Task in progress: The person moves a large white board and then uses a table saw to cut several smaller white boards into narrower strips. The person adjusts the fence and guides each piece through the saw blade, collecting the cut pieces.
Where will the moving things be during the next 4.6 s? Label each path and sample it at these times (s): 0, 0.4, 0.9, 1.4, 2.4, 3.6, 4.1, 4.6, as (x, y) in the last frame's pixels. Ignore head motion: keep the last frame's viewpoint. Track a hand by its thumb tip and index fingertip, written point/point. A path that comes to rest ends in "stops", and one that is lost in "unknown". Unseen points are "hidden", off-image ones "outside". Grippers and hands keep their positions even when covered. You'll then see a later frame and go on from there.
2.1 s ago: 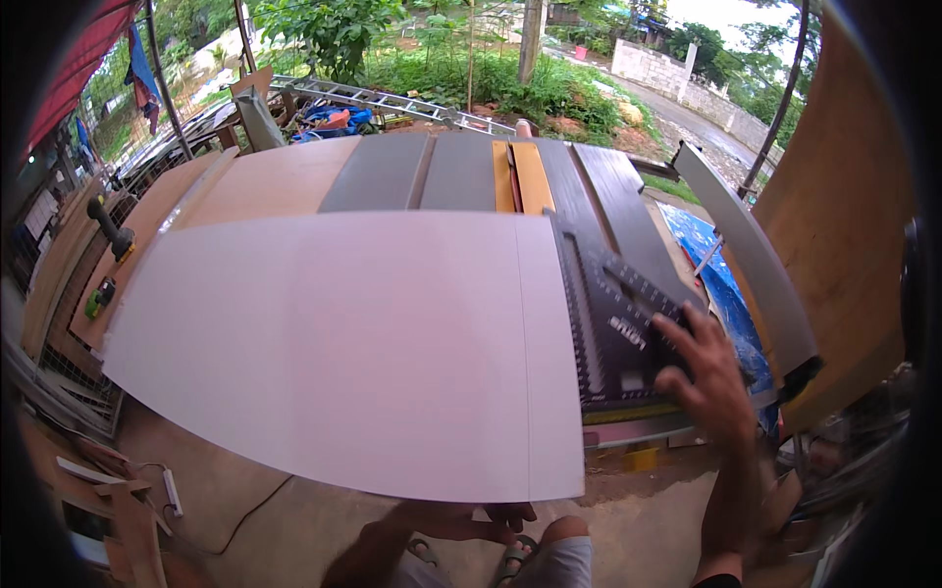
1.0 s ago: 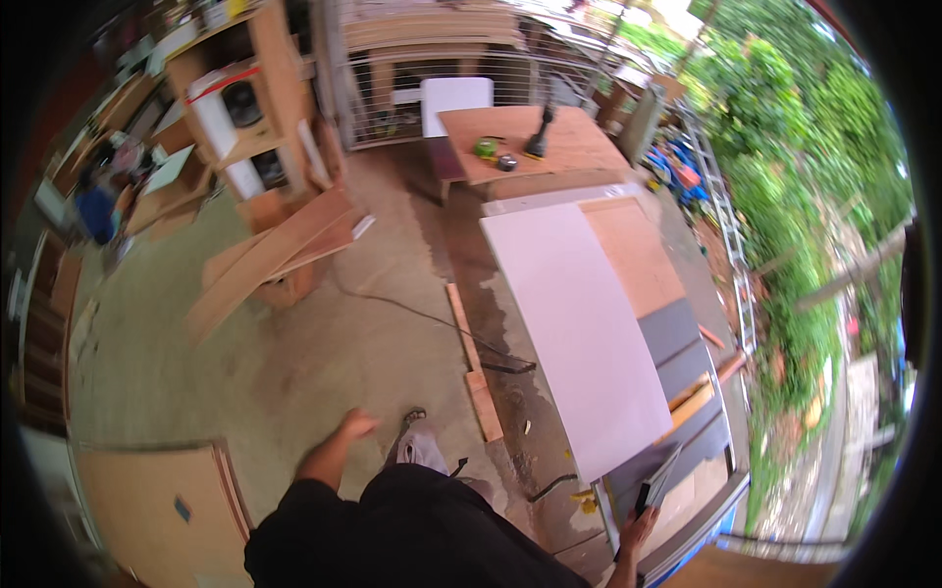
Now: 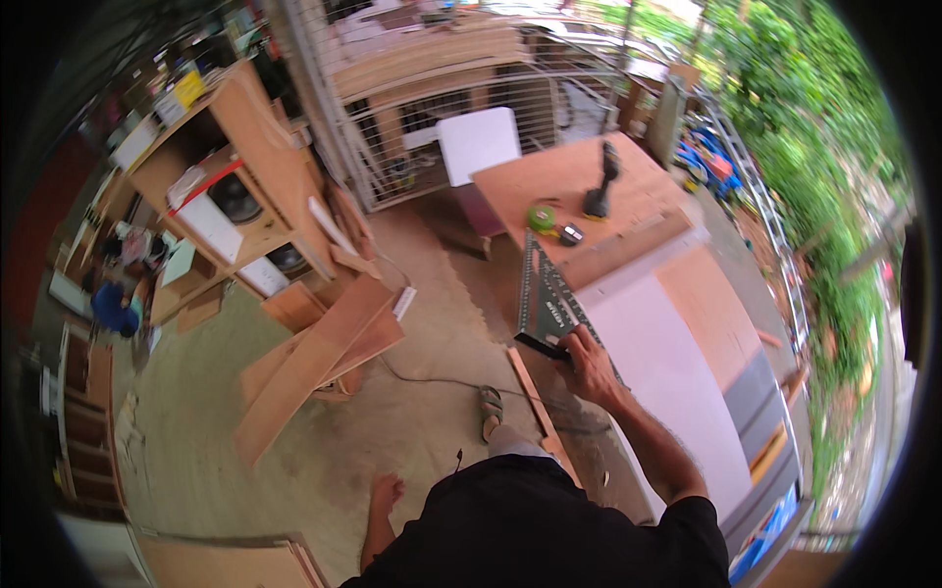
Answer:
black triangular speed square: (548, 306) (533, 196) (558, 192) stops
large white board: (665, 379) (665, 379) (665, 379) (665, 379) (646, 414) (669, 328) (664, 284) (663, 264)
left hand: (394, 472)/(396, 475) (395, 469)/(401, 473) (354, 400)/(356, 400) (439, 300)/(438, 306) (543, 308)/(555, 317) (624, 228)/(630, 242) (635, 227)/(634, 237) (555, 295)/(556, 302)
right hand: (555, 365)/(561, 346) (533, 228)/(539, 214) (555, 226)/(562, 213) (611, 311)/(624, 306) (694, 540)/(677, 554) (626, 486)/(598, 485) (619, 447)/(605, 453) (631, 442)/(606, 442)

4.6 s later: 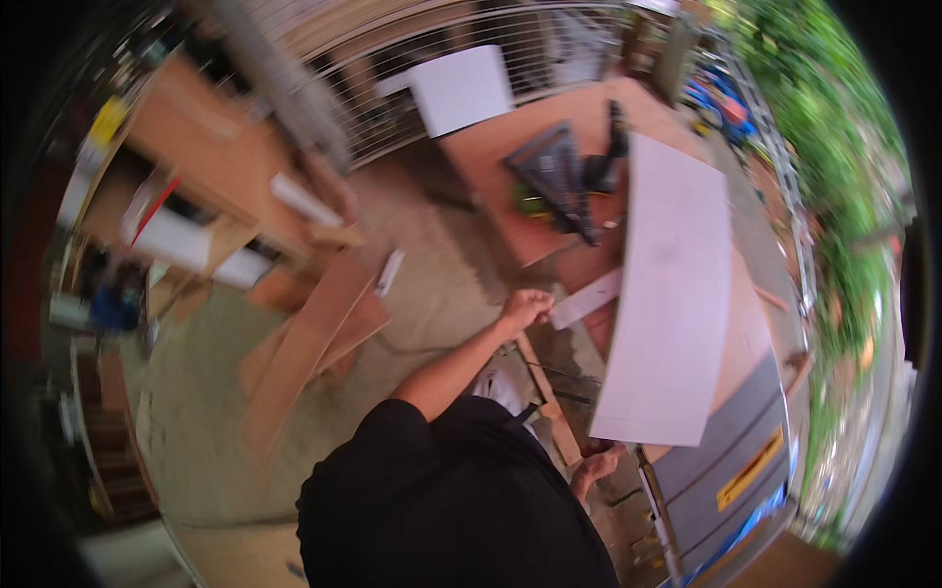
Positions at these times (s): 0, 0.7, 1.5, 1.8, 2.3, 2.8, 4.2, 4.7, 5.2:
left hand: (547, 297)/(549, 302) (384, 405)/(387, 406) (328, 461)/(333, 462) (318, 465)/(322, 466) (322, 442)/(327, 442) (394, 468)/(400, 467) (243, 524)/(244, 524) (184, 471)/(182, 473) (184, 382)/(187, 380)
right hand: (624, 446)/(599, 442) (537, 432)/(542, 443) (420, 342)/(436, 341) (369, 316)/(380, 318) (394, 306)/(407, 299) (315, 312)/(319, 309) (201, 419)/(212, 421) (248, 431)/(255, 437) (255, 453)/(259, 457)

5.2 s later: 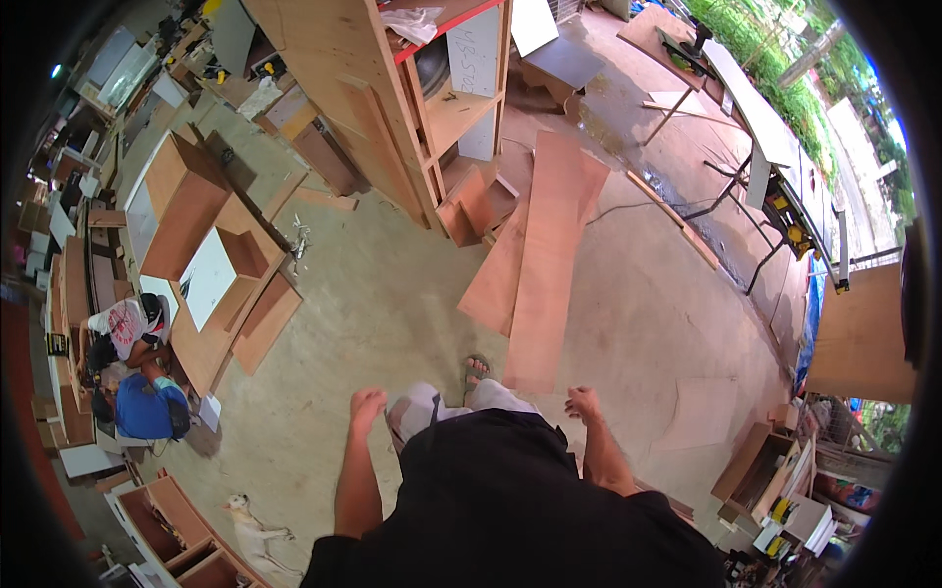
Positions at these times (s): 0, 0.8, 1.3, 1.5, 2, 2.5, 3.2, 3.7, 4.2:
small white board with handwriting: (456, 220) (458, 205) (473, 213) (476, 221) (466, 214) (439, 231) (525, 366) (538, 332) (540, 287)
narrow white board with a notch: hidden (482, 197) (487, 202) (496, 212) stops
left hand: (383, 394)/(384, 391) (461, 235)/(453, 213) (469, 227)/(472, 197) (469, 239)/(465, 215) (453, 222)/(447, 220) (422, 235)/(418, 227) (468, 417)/(490, 407) (470, 271)/(471, 252) (483, 238)/(479, 226)
right hand: (565, 390)/(565, 395) (479, 467)/(471, 472) (460, 483)/(451, 490) (468, 473)/(458, 479) (486, 449)/(479, 457) (505, 437)/(500, 444) (517, 414)/(518, 408) (523, 371)/(525, 370) (533, 330)/(534, 332)

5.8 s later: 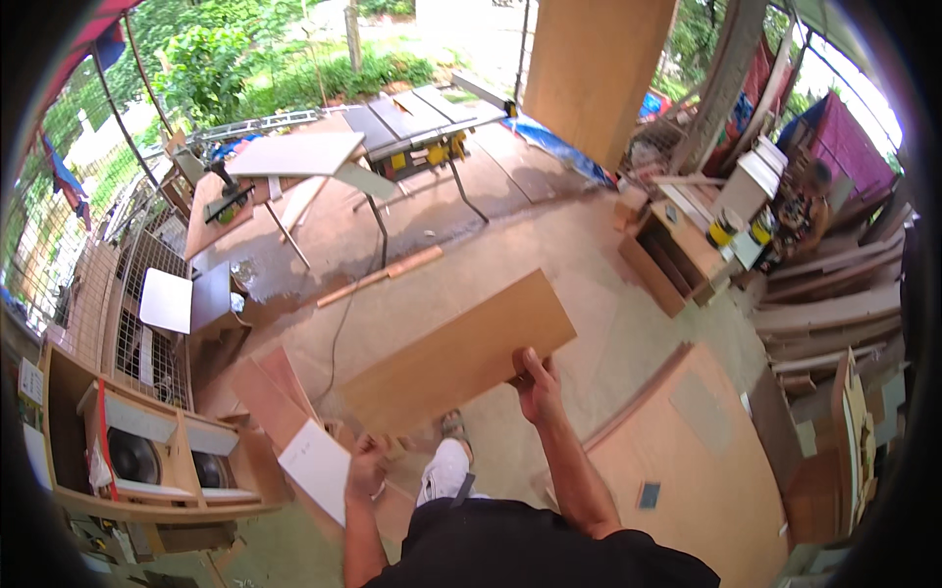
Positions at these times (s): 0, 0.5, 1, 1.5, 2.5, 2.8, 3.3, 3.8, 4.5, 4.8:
narrow white board with a notch: (456, 357) (449, 203) (470, 153) (458, 134) (439, 125) stops
left hand: (382, 445)/(389, 428) (485, 269)/(470, 250) (464, 169)/(462, 167) (444, 148)/(446, 150) (445, 145)/(431, 124) (442, 146)/(431, 125) (443, 145)/(433, 123) (443, 146)/(435, 122) (441, 144)/(429, 124) (440, 144)/(427, 123)
right hand: (528, 353)/(527, 341) (457, 230)/(459, 205) (471, 182)/(466, 152) (467, 152)/(455, 128) (490, 99)/(502, 105) (492, 100)/(500, 97) (481, 112)/(479, 110) (485, 108)/(479, 90) (506, 154)/(496, 163) (473, 147)/(463, 154)

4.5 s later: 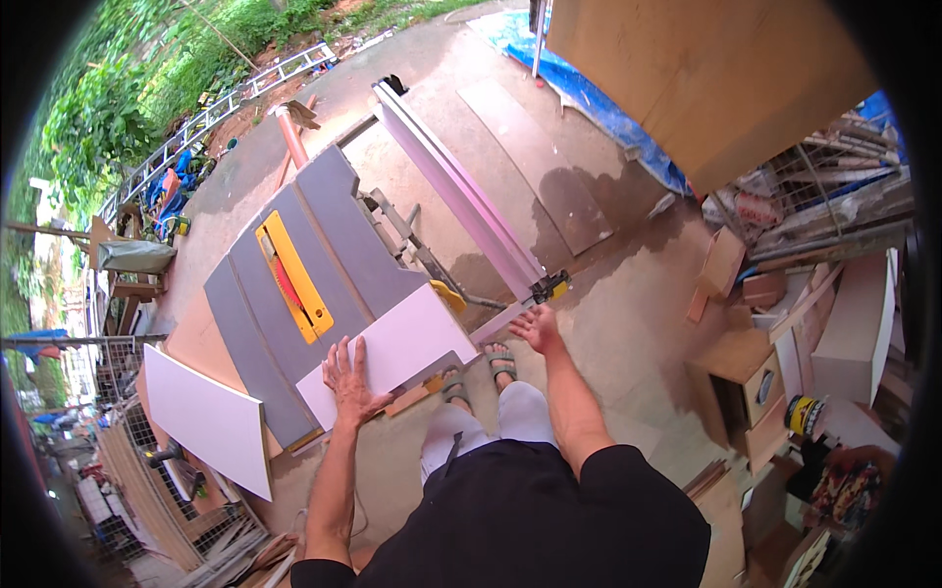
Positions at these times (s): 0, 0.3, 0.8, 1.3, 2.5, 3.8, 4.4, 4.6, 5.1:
narrow white board with a notch: (386, 353) (387, 355) (391, 346) (412, 282) (401, 275) (393, 280) (319, 318) (370, 335) (401, 310)
left hand: (399, 394)/(360, 338) (398, 398)/(355, 341) (398, 389)/(366, 331) (434, 323)/(404, 264) (440, 302)/(408, 244) (406, 323)/(368, 266) (361, 348)/(321, 341) (403, 381)/(325, 346) (406, 362)/(392, 298)
right hand: (536, 295)/(517, 300) (468, 297)/(450, 302) (474, 349)/(469, 352) (477, 377)/(476, 377) (447, 380)/(464, 375) (437, 397)/(458, 396) (403, 369)/(379, 325) (435, 331)/(419, 310) (397, 284)/(387, 270)

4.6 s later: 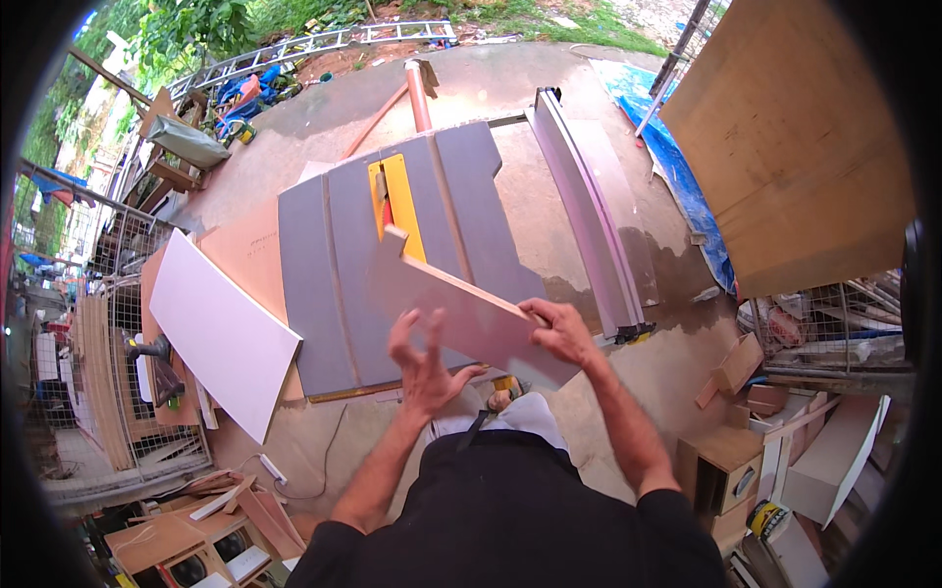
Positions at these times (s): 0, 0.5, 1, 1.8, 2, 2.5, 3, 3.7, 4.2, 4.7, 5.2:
narrow white board with a notch: (471, 316) (497, 303) (500, 288) (511, 291) (511, 292) (511, 295) (509, 294) (506, 285) stops
left hand: (482, 371)/(437, 311) (474, 353)/(490, 288) (483, 338)/(494, 277) (520, 331)/(528, 271) (521, 330)/(528, 270) (517, 330)/(527, 272) (515, 330)/(527, 271) (522, 320)/(517, 263) (520, 318)/(517, 264) (520, 312)/(520, 260) (532, 313)/(530, 257)
right hand: (534, 334)/(521, 309) (509, 277)/(504, 261) (520, 385)/(532, 386) (511, 399)/(514, 393) (513, 399)/(516, 392) (522, 393)/(524, 396) (512, 396)/(517, 392) (494, 384)/(498, 384) (493, 381)/(498, 382) (491, 382)/(498, 385) (500, 382)/(508, 382)

